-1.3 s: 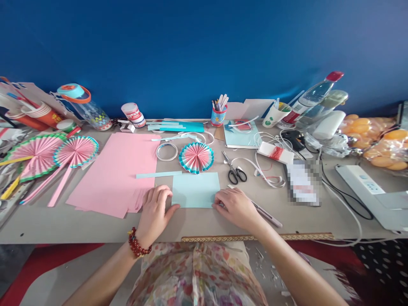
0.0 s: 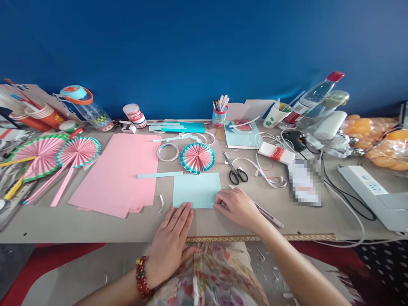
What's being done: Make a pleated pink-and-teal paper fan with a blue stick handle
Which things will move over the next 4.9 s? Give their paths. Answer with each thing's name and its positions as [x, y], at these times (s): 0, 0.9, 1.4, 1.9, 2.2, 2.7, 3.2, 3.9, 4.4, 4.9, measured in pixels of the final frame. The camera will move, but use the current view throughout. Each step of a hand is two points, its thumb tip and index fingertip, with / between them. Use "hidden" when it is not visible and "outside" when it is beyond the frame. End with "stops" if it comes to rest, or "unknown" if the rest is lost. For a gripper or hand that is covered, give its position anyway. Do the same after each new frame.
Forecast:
light blue paper sheet: [197, 190] [196, 191] [197, 191] [197, 191] [197, 191] [201, 189] [202, 192] [207, 202] [195, 178] [199, 198]
left hand: [198, 243]/[195, 211] [199, 243]/[196, 207] [201, 242]/[197, 208] [200, 238]/[196, 207] [183, 237]/[179, 206] [189, 228]/[187, 199] [187, 221]/[188, 203] [194, 213]/[194, 208] [180, 198]/[191, 193] [192, 213]/[192, 216]
right hand: [216, 204]/[220, 206] [219, 203]/[223, 207] [220, 202]/[221, 199] [221, 220]/[212, 206] [227, 220]/[218, 205] [229, 220]/[221, 204] [218, 213]/[213, 203] [201, 218]/[194, 217] [224, 219]/[223, 213] [212, 217]/[209, 217]

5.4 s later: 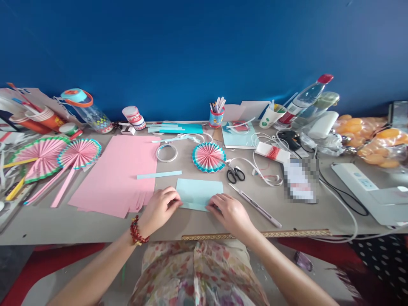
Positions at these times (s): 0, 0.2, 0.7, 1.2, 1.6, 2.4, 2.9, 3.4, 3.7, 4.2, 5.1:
left hand: [181, 200]/[179, 205] [179, 200]/[178, 205] [178, 200]/[176, 205] [178, 202]/[176, 205] [177, 202]/[176, 205] [178, 202]/[175, 205] [177, 202]/[176, 205] [180, 207]/[201, 207] [184, 211]/[202, 212] [172, 231]/[183, 210] [192, 205]/[198, 191]
right hand: [208, 205]/[211, 208] [207, 204]/[211, 206] [208, 204]/[211, 205] [208, 204]/[212, 206] [209, 205]/[212, 207] [218, 205]/[218, 207] [217, 206]/[217, 206] [217, 208]/[205, 202] [211, 217]/[204, 210] [230, 226]/[216, 213] [249, 201]/[244, 196]

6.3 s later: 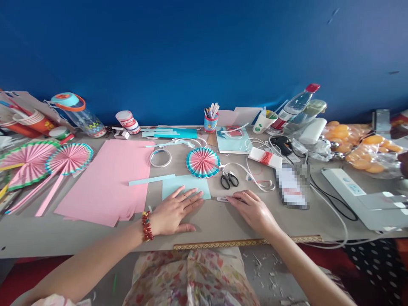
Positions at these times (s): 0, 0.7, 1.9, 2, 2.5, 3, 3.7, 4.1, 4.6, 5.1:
silver craft knife: [239, 202] [233, 205] [226, 206] [224, 205] [220, 209] [213, 211] [210, 210] [208, 211] [204, 212] [199, 211]
left hand: [196, 232]/[206, 200] [196, 232]/[205, 199] [181, 230]/[195, 199] [182, 231]/[195, 199] [181, 231]/[195, 199] [169, 199]/[184, 188] [162, 201]/[180, 203] stops
right hand: [236, 201]/[225, 198] [229, 203]/[219, 200] [221, 205]/[213, 202] [220, 206]/[212, 202] [214, 209]/[206, 204] [207, 210]/[198, 206] [205, 210]/[197, 207] [203, 210]/[195, 208] [197, 211]/[190, 209] [193, 211]/[186, 209]

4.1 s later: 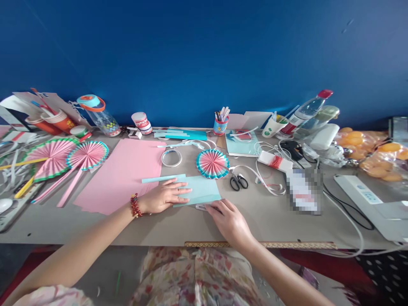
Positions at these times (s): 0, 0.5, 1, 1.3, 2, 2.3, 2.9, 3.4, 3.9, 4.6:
light blue paper sheet: [196, 190] [197, 190] [197, 189] [197, 189] [195, 191] [194, 194] [196, 197] [225, 160] [241, 160] [241, 160]
creased light blue paper strip: hidden hidden hidden hidden hidden hidden hidden [201, 219] [197, 204] [200, 210]
silver craft knife: [219, 211] [216, 212] [210, 211] [209, 211] [268, 183] [260, 183] stops
left hand: [174, 199]/[192, 202] [175, 199]/[191, 203] [175, 199]/[191, 203] [175, 200]/[191, 203] [186, 212]/[188, 197] [187, 205]/[186, 202] [188, 204]/[190, 204] [184, 210]/[193, 208] [187, 202]/[192, 201] [189, 212]/[189, 215]
right hand: [214, 210]/[205, 207] [209, 210]/[201, 209] [204, 210]/[197, 208] [203, 211]/[196, 209] [264, 177]/[260, 171] [238, 186]/[233, 182] [196, 187]/[195, 182] [233, 152]/[229, 150] [200, 209]/[200, 200] [210, 214]/[211, 217]

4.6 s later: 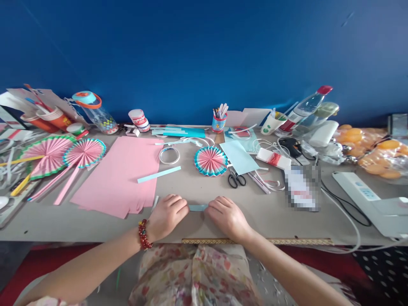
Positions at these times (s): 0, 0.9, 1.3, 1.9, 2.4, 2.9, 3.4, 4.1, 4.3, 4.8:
left hand: [186, 210]/[186, 213] [185, 207]/[185, 211] [183, 205]/[185, 209] [184, 204]/[184, 208] [185, 203]/[183, 206] [186, 205]/[183, 207] [187, 206]/[186, 208] [187, 205]/[187, 207] [186, 202]/[187, 206] [187, 197]/[188, 201]
right hand: [207, 212]/[208, 215] [204, 207]/[206, 211] [205, 206]/[207, 210] [205, 207]/[208, 209] [207, 204]/[207, 207] [207, 205]/[208, 208] [208, 206]/[208, 206] [207, 206]/[207, 205] [207, 207]/[205, 204] [204, 206]/[203, 209]

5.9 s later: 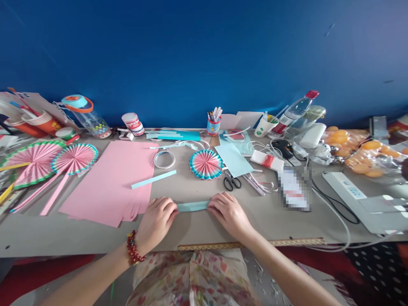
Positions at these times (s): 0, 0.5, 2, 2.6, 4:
left hand: [177, 209]/[176, 213] [174, 208]/[173, 212] [163, 208]/[162, 210] [204, 258]/[202, 214] [183, 227]/[187, 211]
right hand: [209, 207]/[210, 209] [211, 206]/[214, 209] [211, 207]/[215, 208] [211, 206]/[214, 207] [206, 221]/[200, 206]

